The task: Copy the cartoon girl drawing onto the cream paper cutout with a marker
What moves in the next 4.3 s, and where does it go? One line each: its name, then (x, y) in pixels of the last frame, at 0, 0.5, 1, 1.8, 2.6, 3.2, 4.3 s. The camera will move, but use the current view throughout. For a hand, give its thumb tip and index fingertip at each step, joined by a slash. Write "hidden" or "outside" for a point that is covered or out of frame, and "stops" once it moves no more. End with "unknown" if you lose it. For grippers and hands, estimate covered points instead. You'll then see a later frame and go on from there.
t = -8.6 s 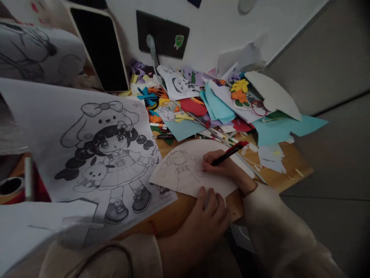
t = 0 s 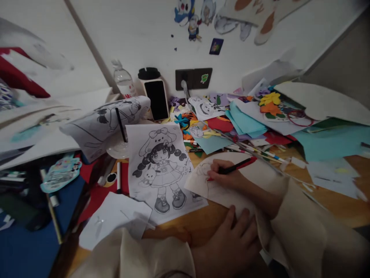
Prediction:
black and red marker: (234, 168) (235, 171) (236, 163) (245, 164) (230, 181) (241, 194) (238, 195)
cream fan-shaped paper cutout with sketch: (230, 182) (230, 182) (230, 182) (227, 184) (229, 194) (231, 189) (231, 189)
left hand: (255, 249)/(260, 236) (254, 248)/(261, 234) (255, 249)/(261, 236) (257, 251)/(263, 236) (257, 257)/(273, 247) (258, 259)/(269, 245) (259, 257)/(267, 247)
right hand: (208, 173)/(219, 175) (210, 176)/(221, 178) (208, 166)/(217, 169) (226, 151)/(227, 156) (210, 169)/(208, 169) (211, 204)/(218, 201) (212, 201)/(223, 207)

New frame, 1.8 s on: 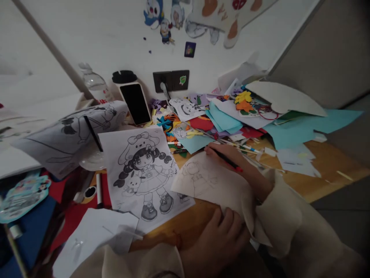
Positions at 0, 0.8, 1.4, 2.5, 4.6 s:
black and red marker: (225, 160) (213, 178) (222, 189) (220, 190) (260, 202)
cream fan-shaped paper cutout with sketch: (213, 181) (214, 190) (214, 185) (214, 185) (215, 182)
left hand: (241, 240)/(246, 225) (242, 246)/(254, 233) (242, 247)/(252, 232) (243, 246)/(250, 234) (238, 242)/(240, 225)
right hand: (208, 150)/(209, 154) (193, 169)/(192, 169) (196, 203)/(203, 199) (198, 200)/(208, 204) (251, 189)/(247, 183)

